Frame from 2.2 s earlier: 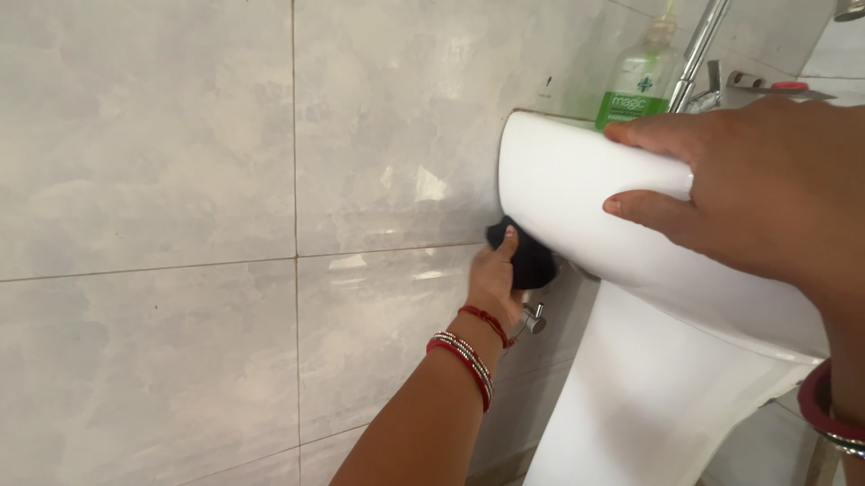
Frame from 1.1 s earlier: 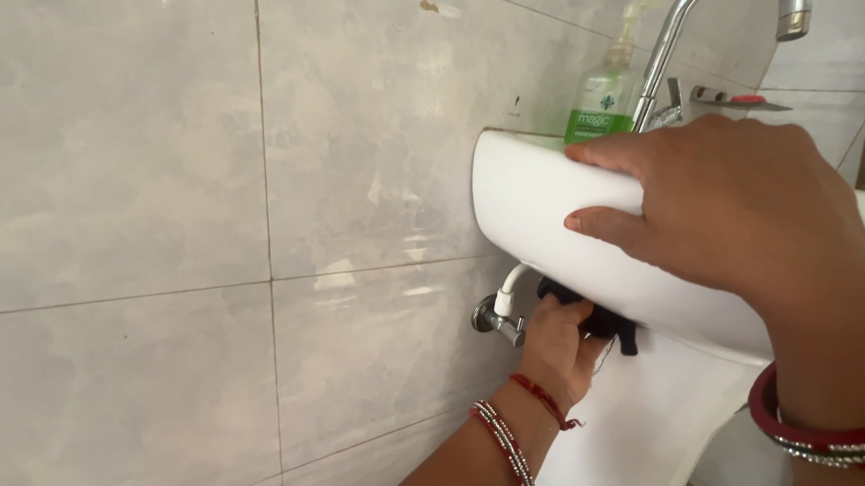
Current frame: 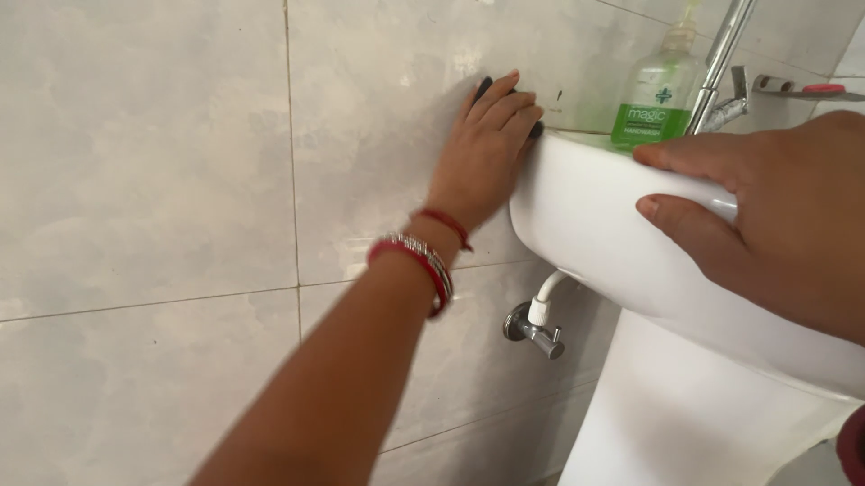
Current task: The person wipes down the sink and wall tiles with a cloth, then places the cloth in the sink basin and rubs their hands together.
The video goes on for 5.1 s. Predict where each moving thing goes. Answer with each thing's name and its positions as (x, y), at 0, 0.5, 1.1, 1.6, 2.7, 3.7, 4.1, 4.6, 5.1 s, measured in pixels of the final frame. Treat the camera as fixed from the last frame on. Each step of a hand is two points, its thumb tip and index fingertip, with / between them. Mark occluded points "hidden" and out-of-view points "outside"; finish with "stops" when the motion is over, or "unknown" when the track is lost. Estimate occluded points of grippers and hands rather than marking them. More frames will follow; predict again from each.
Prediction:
dark navy cloth: (506, 108) (486, 143) (453, 294) (505, 254) (516, 315) (460, 302) (514, 288) (533, 295) (531, 340)
left hand: (524, 134)/(535, 108) (497, 220)/(512, 137) (449, 325)/(461, 322) (493, 270)/(514, 189) (403, 220)/(418, 189) (430, 254)/(452, 188) (425, 260)/(444, 186) (423, 267)/(435, 191) (419, 267)/(423, 198)
right hand: (657, 207)/(660, 158) (656, 209)/(659, 162) (681, 182)/(686, 168) (510, 260)/(507, 229) (464, 315)/(506, 296) (410, 332)/(444, 292) (462, 297)/(509, 279) (494, 312)/(528, 289) (553, 345)/(557, 317)

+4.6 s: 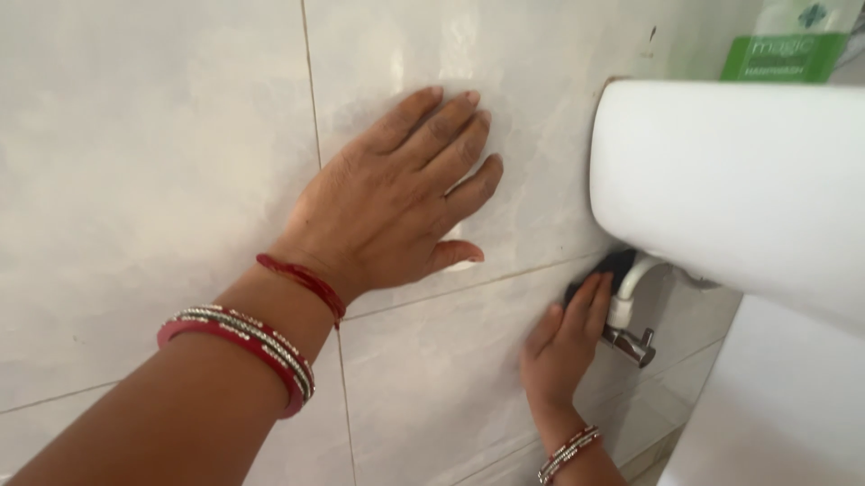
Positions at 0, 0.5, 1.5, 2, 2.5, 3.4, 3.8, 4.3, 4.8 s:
dark navy cloth: (601, 281) (604, 335) (611, 331) (497, 273) (544, 404) (578, 408) (563, 369) (534, 299) (321, 247)
left hand: (480, 259)/(489, 160) (473, 258)/(474, 171) (460, 275)/(470, 187) (447, 271)/(467, 189) (445, 261)/(469, 187) (444, 448)/(462, 372) (464, 465)/(491, 385) (379, 459)/(379, 354) outside/(266, 319)
right hand: (555, 303)/(595, 274) (632, 340)/(637, 306) (621, 319)/(632, 304) (481, 294)/(518, 242) (533, 398)/(572, 383) (584, 395)/(605, 398) (378, 421)/(407, 375) (519, 303)/(566, 285) (222, 314)/(253, 230)

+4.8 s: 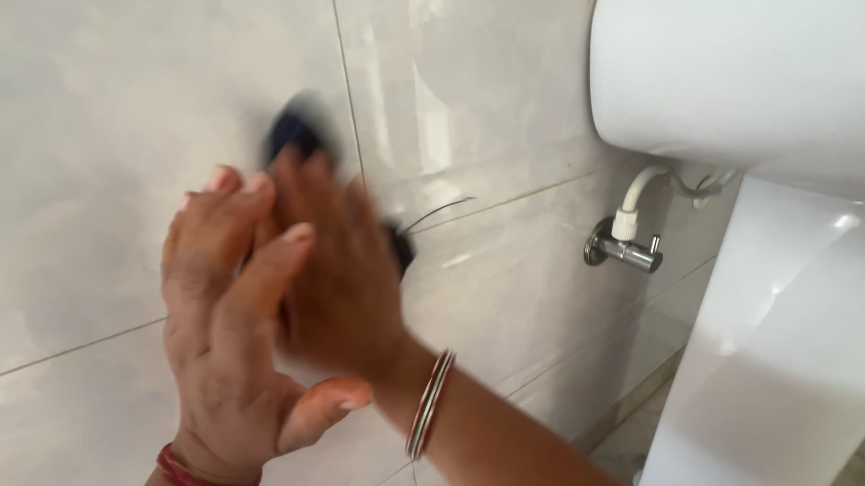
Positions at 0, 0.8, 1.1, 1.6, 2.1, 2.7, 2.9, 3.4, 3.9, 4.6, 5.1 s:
dark navy cloth: (331, 182) (476, 80) (172, 147) (446, 305) (396, 395) (438, 298) (360, 422) (533, 287) (469, 287) outside (553, 315)
left hand: (368, 382)/(298, 235) (344, 375)/(316, 258) (201, 303)/(163, 232) (220, 304)/(211, 306) (414, 327)/(399, 231) (428, 350)/(405, 231) (424, 345)/(403, 232) (429, 344)/(400, 236) (374, 335)/(387, 276) (168, 455)/(184, 382) (355, 480)/(362, 432)
right hand: (242, 259)/(263, 166) (412, 77)/(487, 8) (124, 265)/(118, 199) (415, 363)/(405, 321) (345, 459)/(354, 407) (367, 354)/(394, 303) (295, 474)/(287, 420) (517, 293)/(545, 253) (432, 301)/(466, 253) outside (523, 338)/(556, 302)

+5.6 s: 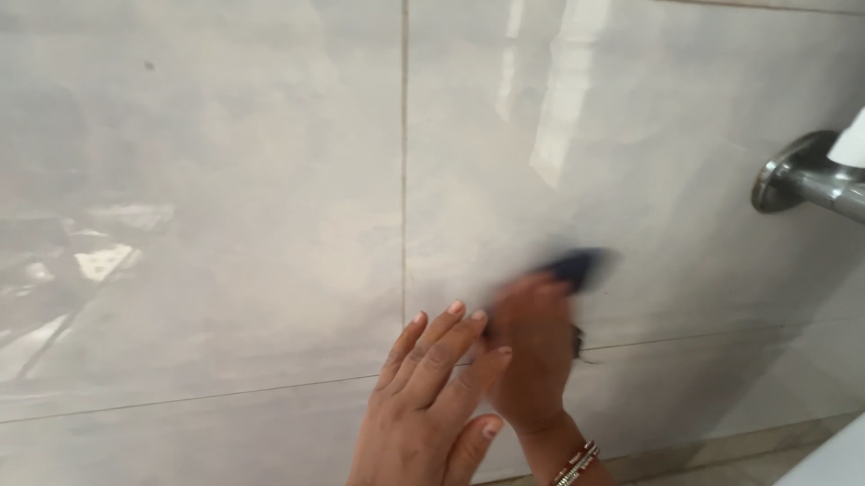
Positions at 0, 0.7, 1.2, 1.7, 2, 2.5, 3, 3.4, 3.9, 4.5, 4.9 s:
dark navy cloth: (554, 288) (698, 341) (357, 361) (381, 361) (351, 366) (434, 324) (449, 364) (652, 345) (409, 389) (661, 350) (597, 338)
left hand: (502, 414)/(497, 357) (478, 446)/(469, 392) (415, 431)/(411, 369) (401, 396)/(361, 322) (362, 405)/(368, 332) (264, 372)/(261, 345) (371, 404)/(367, 380) (369, 419)/(368, 396) (375, 418)/(372, 395) (400, 434)/(402, 413) (409, 438)/(408, 420)
right hand: (483, 332)/(511, 288) (655, 326)/(707, 320) (339, 387)/(339, 358) (411, 280)/(422, 264) (362, 353)/(367, 313) (440, 333)/(452, 296) (448, 389)/(433, 375) (631, 356)/(683, 342) (354, 435)/(356, 420) (620, 371)/(650, 348) (536, 367)/(584, 340)

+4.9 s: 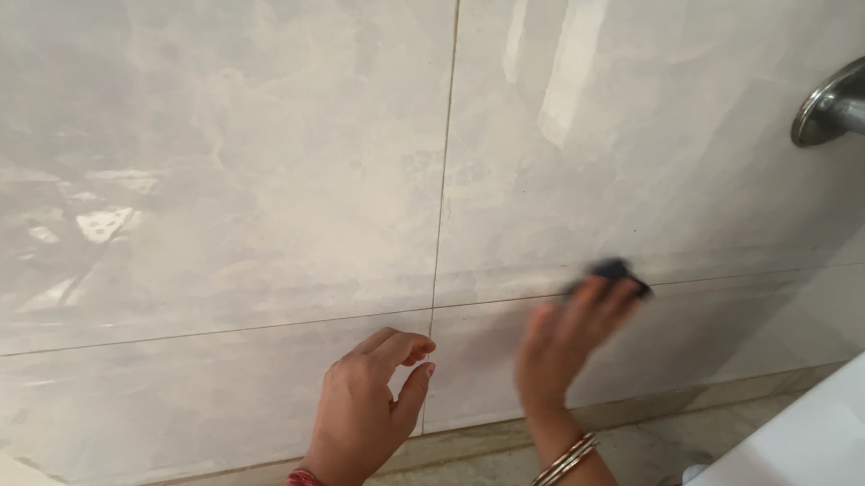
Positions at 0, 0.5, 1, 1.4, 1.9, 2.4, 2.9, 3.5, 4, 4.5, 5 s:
dark navy cloth: (608, 282) (748, 292) (786, 218) (438, 312) (668, 318) (501, 337) (463, 377) (675, 360) (531, 407) (342, 402) (551, 313)
left hand: (425, 365)/(424, 349) (422, 379)/(427, 351) (424, 377)/(426, 355) (419, 361)/(418, 345) (425, 371)/(425, 366) (417, 372)/(419, 364) (421, 382)/(422, 377) (437, 410)/(438, 408) (413, 407)/(412, 407) (341, 391)/(343, 385) (270, 329)/(279, 332)
right hand: (546, 309)/(595, 284) (731, 284)/(760, 287) (787, 214)/(793, 206) (409, 356)/(400, 331) (636, 317)/(684, 310) (433, 360)/(489, 328) (473, 397)/(437, 389) (686, 343)/(697, 352) (556, 375)/(545, 393) (381, 355)/(333, 352) (574, 318)/(577, 295)

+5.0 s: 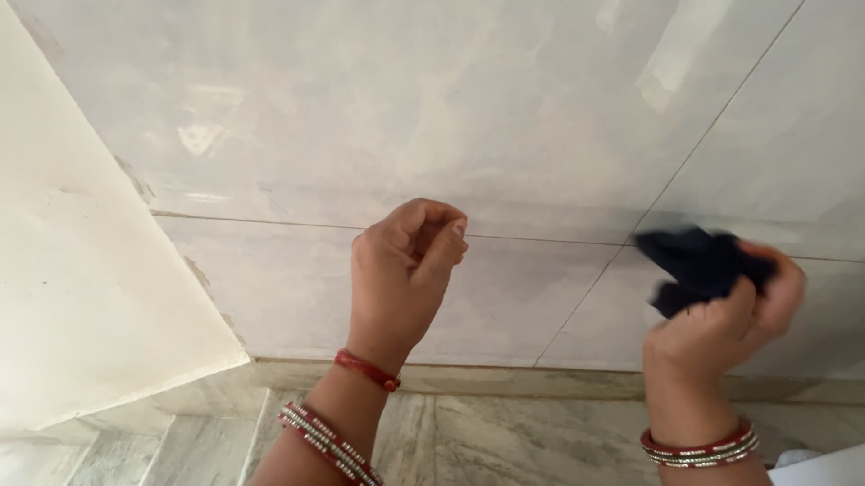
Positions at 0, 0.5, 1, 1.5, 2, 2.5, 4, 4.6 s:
dark navy cloth: (703, 267) (529, 330) (341, 302) (238, 306) (239, 176) (354, 356) (619, 350) (642, 247)
left hand: (458, 224)/(461, 229) (425, 256)/(426, 260) (298, 271)/(300, 269) (199, 234)/(185, 217) (172, 232)/(171, 217) (202, 288)/(205, 287) (501, 287)/(493, 288) (578, 260)/(564, 256)
right hand: (728, 276)/(740, 254) (518, 341)/(543, 315) (323, 333)/(314, 317) (261, 237)/(244, 225) (215, 218)/(194, 170) (304, 404)/(279, 390) (615, 338)/(591, 337) (659, 195)/(648, 220)

